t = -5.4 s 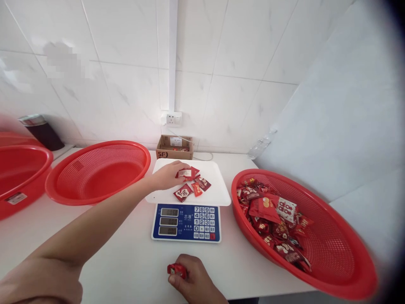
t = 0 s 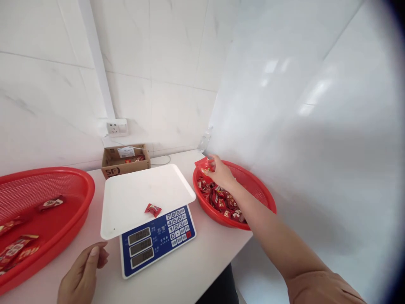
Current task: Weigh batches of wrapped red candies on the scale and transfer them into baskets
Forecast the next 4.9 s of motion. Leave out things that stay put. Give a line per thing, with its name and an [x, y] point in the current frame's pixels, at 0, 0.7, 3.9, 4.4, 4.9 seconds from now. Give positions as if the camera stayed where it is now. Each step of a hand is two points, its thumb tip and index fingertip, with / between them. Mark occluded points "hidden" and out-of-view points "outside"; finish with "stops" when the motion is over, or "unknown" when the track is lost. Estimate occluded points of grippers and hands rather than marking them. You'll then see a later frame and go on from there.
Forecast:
large red snack packet: [205, 164] [175, 181] [150, 190] stops
handful of dark red and yellow candies: hidden hidden hidden [224, 184] [171, 186]
left hand: [96, 251]/[102, 246] [95, 252]/[103, 249] [109, 253]/[112, 247] [110, 252]/[112, 249] [104, 250]/[110, 248]
right hand: [207, 171]/[208, 156] [156, 194]/[160, 179] [217, 207]/[216, 189] [224, 189]/[220, 183] [168, 195]/[163, 188]

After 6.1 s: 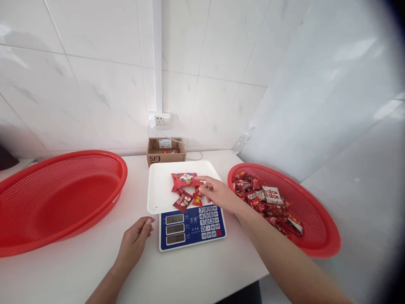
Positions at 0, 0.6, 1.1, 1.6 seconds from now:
left hand: [151, 221]/[154, 224] [151, 221]/[155, 224] [150, 220]/[153, 221] [165, 217]/[160, 199]
right hand: [199, 189]/[193, 179] [250, 208]/[246, 200] [241, 223]/[236, 219] [206, 260]/[207, 269]

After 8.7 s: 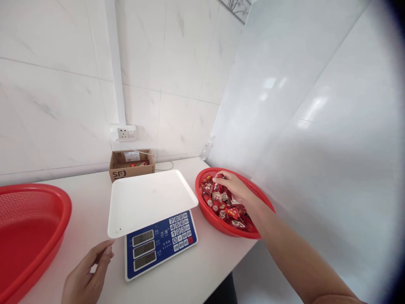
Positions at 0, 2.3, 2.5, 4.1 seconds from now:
bunch of three flat red candies: [219, 178] [150, 193] stops
white packet with red characters: hidden [232, 184] [208, 183] [143, 202]
right hand: [214, 179]/[216, 181] [232, 188]/[232, 177] [207, 187]/[206, 174] [215, 196]/[217, 186]

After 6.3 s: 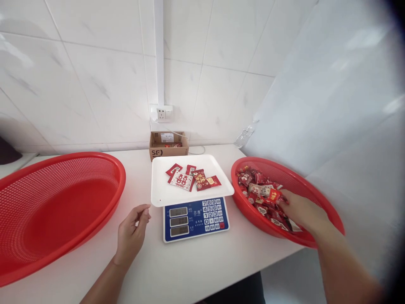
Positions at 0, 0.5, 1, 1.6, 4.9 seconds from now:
red packet with white pattern: hidden [273, 202] [227, 184] [184, 182] hidden
left hand: [147, 212]/[149, 208] [149, 212]/[149, 207] [149, 212]/[149, 208] [147, 211]/[149, 207] [214, 178]/[205, 163]
right hand: [281, 199]/[278, 198] [274, 196]/[269, 195] [230, 176]/[224, 173] [229, 218]/[225, 212] unknown

